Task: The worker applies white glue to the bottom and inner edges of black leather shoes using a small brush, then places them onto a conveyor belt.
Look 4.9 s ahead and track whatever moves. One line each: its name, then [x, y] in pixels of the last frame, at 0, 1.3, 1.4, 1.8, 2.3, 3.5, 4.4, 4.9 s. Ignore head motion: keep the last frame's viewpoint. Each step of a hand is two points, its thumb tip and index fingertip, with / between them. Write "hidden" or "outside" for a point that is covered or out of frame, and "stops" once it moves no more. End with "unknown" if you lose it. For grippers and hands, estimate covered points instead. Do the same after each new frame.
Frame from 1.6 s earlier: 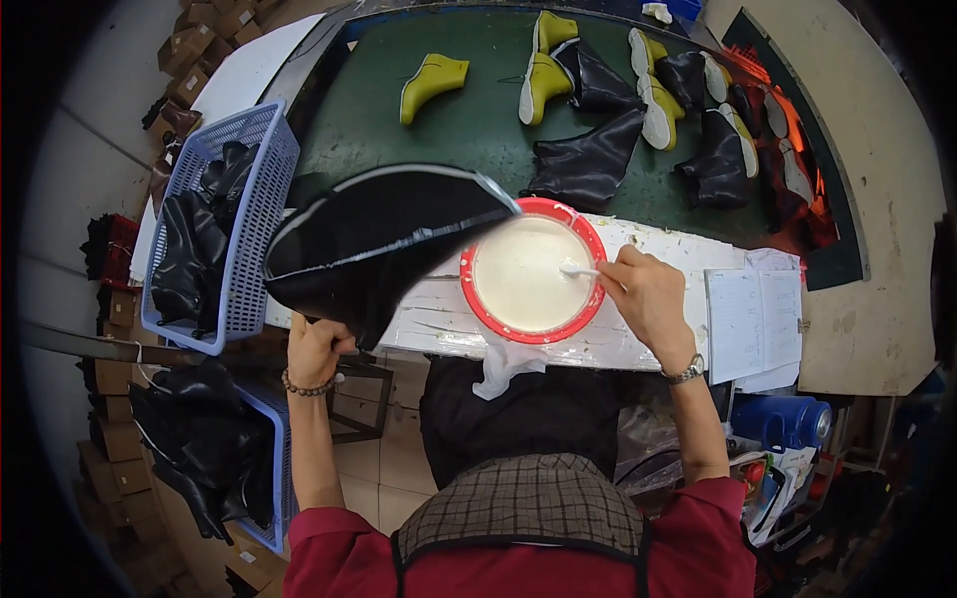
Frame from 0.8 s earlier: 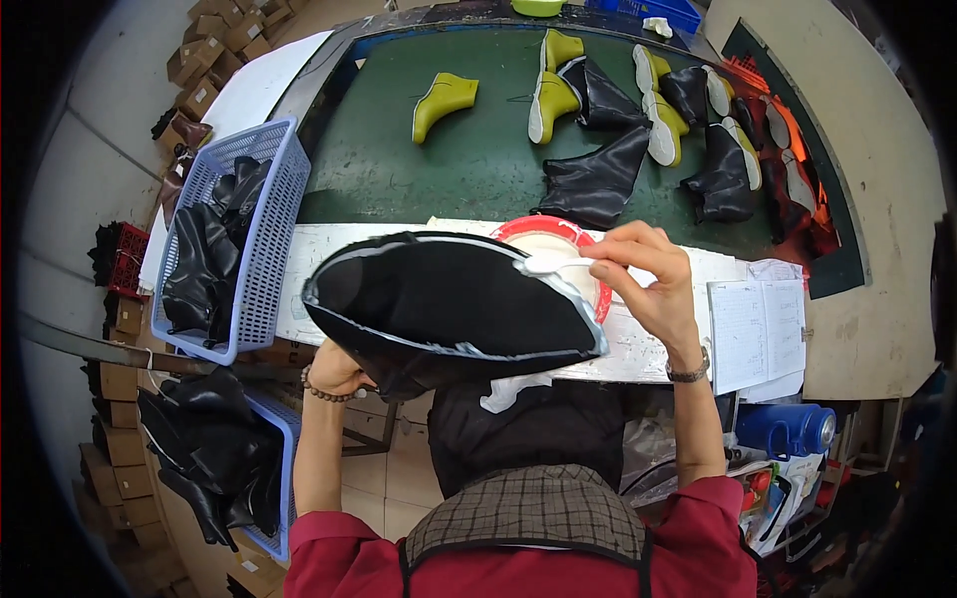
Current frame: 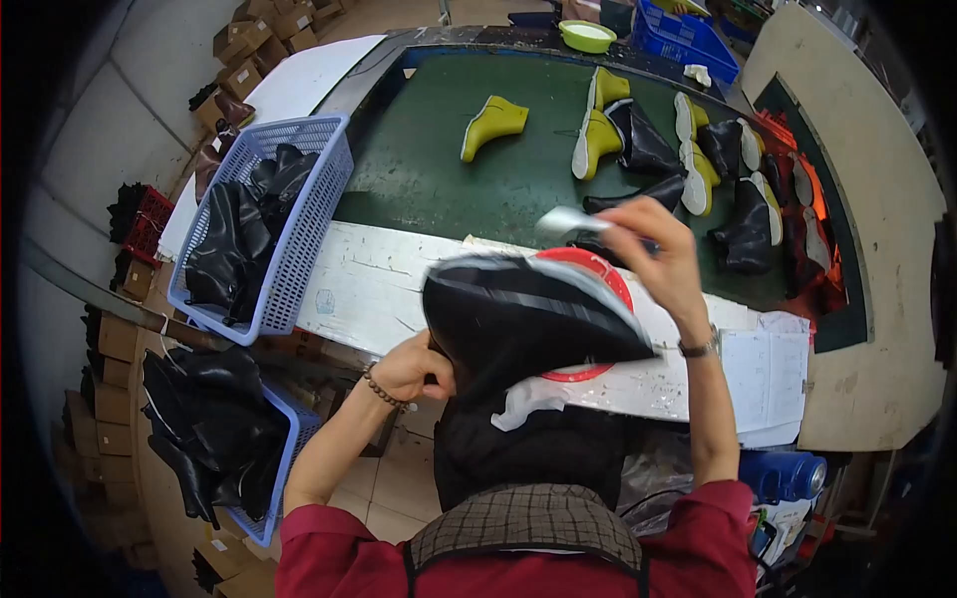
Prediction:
small white glue brush: [580, 223] [681, 272] [685, 275] [684, 274] [681, 272] [685, 273] [686, 274] [668, 270]
black leather boot upper: [516, 321] [570, 107] stops
black leather boot upper: [227, 247] [227, 247] [236, 234] [221, 250] [225, 237] [272, 189] [272, 189] [207, 189]
black leather boot upper: hidden hidden hidden hidden hidden hidden [210, 129] [285, 152]
left hand: [446, 386]/[487, 353] [221, 268]/[186, 267] [242, 253]/[216, 248] [285, 199]/[267, 200] [258, 268]/[260, 252] [250, 219]/[232, 209] [225, 144]/[229, 125] [210, 216]/[197, 212]
right hand: [618, 236]/[614, 224] [679, 292]/[672, 287] [680, 293]/[674, 288] [680, 295]/[675, 291] [676, 292]/[671, 288] [680, 294]/[673, 289] [679, 293]/[673, 290] [667, 299]/[663, 293]

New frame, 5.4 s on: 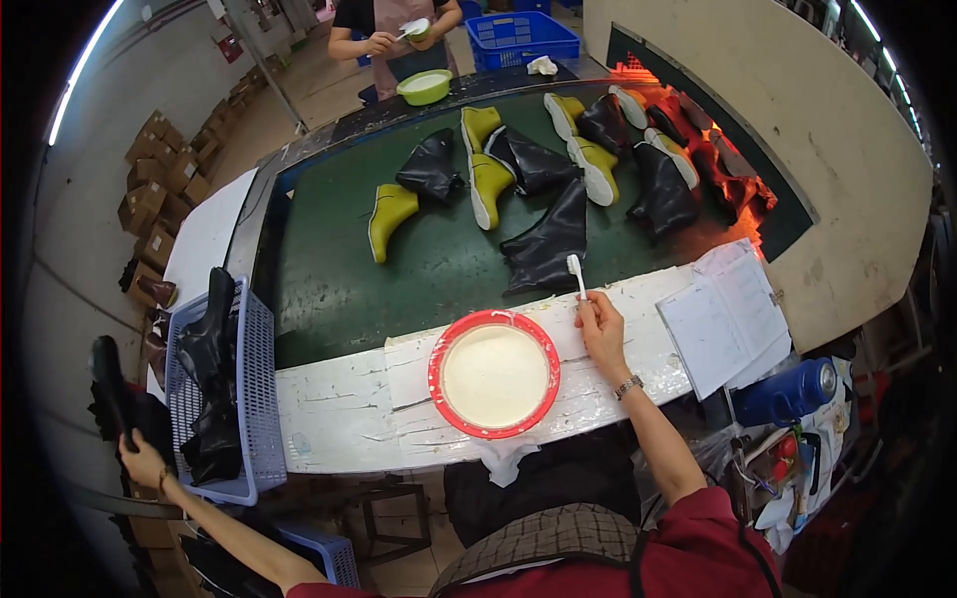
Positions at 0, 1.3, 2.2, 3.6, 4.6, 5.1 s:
small white glue brush: [579, 278] [566, 331] [542, 360] [543, 368] [493, 383] [495, 381]
black leather boot upper: [123, 401] [348, 405] [405, 442] [389, 399] [418, 378] [418, 345]
left hand: [135, 427]/[125, 434] [335, 387]/[312, 361] [400, 421]/[399, 409] [409, 414]/[353, 359] [410, 457]/[381, 409] [418, 423]/[379, 377]
right hand: [582, 303]/[578, 302] [579, 338]/[576, 328] [562, 369]/[565, 354] [561, 366]/[567, 359] [517, 381]/[518, 372] [520, 382]/[518, 365]

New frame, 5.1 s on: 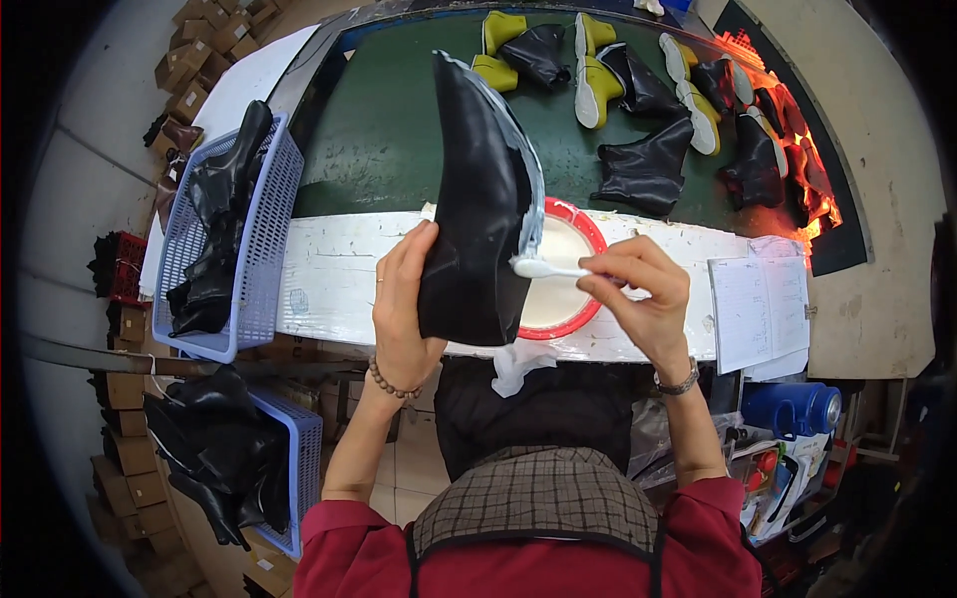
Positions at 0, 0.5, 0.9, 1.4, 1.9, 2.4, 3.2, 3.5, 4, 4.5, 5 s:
small white glue brush: [556, 271] [545, 271] [596, 257] [587, 259] [529, 240] [474, 253] [589, 260] [653, 215] [652, 220] [634, 218] [600, 253]
black leather boot upper: [478, 209] [427, 198] [428, 269] [431, 279] [483, 313] [528, 376] [458, 294] [442, 206] [532, 132] [545, 133] [545, 133]
black leather boot upper: [226, 172] [226, 172] [226, 172] [226, 172] [226, 172] [226, 172] [226, 172] [226, 172] [226, 172] [207, 175] [386, 269]
left hand: [451, 298]/[428, 229] [393, 270]/[373, 226] [370, 329]/[379, 297] [375, 337]/[391, 284] [410, 364]/[442, 340] [449, 387]/[485, 369] [399, 356]/[438, 312] [413, 263]/[416, 216] [507, 175]/[518, 134] [196, 215]/[183, 207] [333, 275]/[335, 262]
right hand: [582, 281]/[587, 261] [573, 288]/[577, 279] [616, 271]/[623, 264] [604, 266]/[609, 250] [567, 238]/[566, 223] [519, 245]/[515, 226] [602, 265]/[605, 251] [646, 242]/[642, 236] [652, 246]/[651, 240] [634, 245]/[637, 239] [627, 259]/[625, 254]

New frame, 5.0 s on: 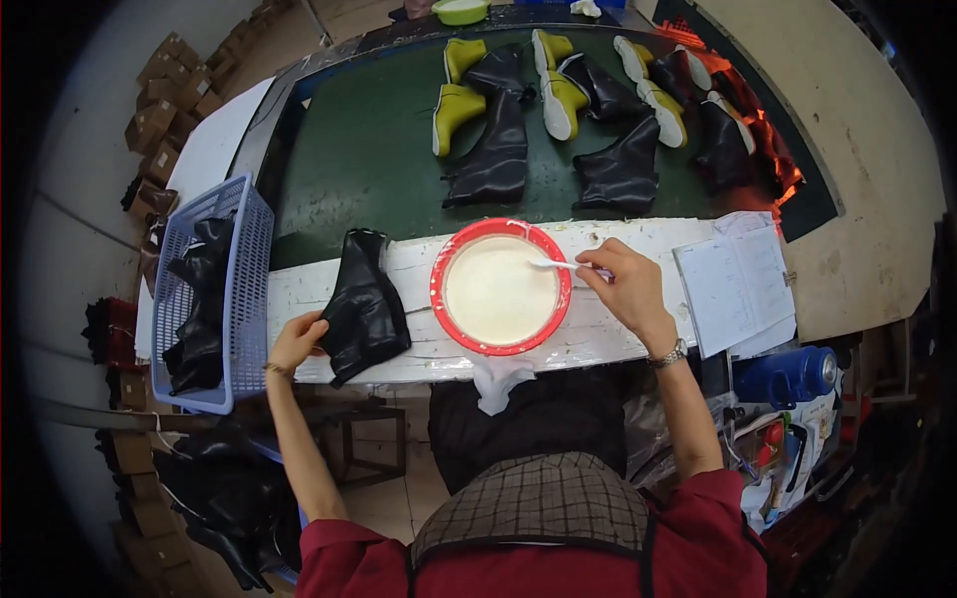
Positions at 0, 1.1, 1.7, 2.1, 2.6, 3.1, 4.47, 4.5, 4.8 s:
small white glue brush: [559, 265] [498, 277] [492, 289] [483, 244] [544, 291] [491, 288] [537, 281] [535, 282] [483, 280]
black leather boot upper: [363, 309] [413, 355] [392, 354] [386, 330] [372, 299] [383, 277] [374, 266] [372, 276] [396, 329]
left hand: [315, 321]/[316, 309] [411, 344]/[407, 322] [385, 332]/[383, 309] [389, 318]/[385, 296] [376, 365]/[352, 295] [372, 342]/[354, 301] [327, 310]/[317, 275] [321, 317]/[314, 285] [339, 349]/[343, 321]
right hand: [586, 266]/[584, 261] [531, 279]/[529, 264] [522, 285]/[520, 273] [520, 253]/[520, 243] [567, 294]/[569, 288] [523, 295]/[521, 278] [553, 282]/[553, 276] [555, 281]/[556, 275] [519, 273]/[519, 260]

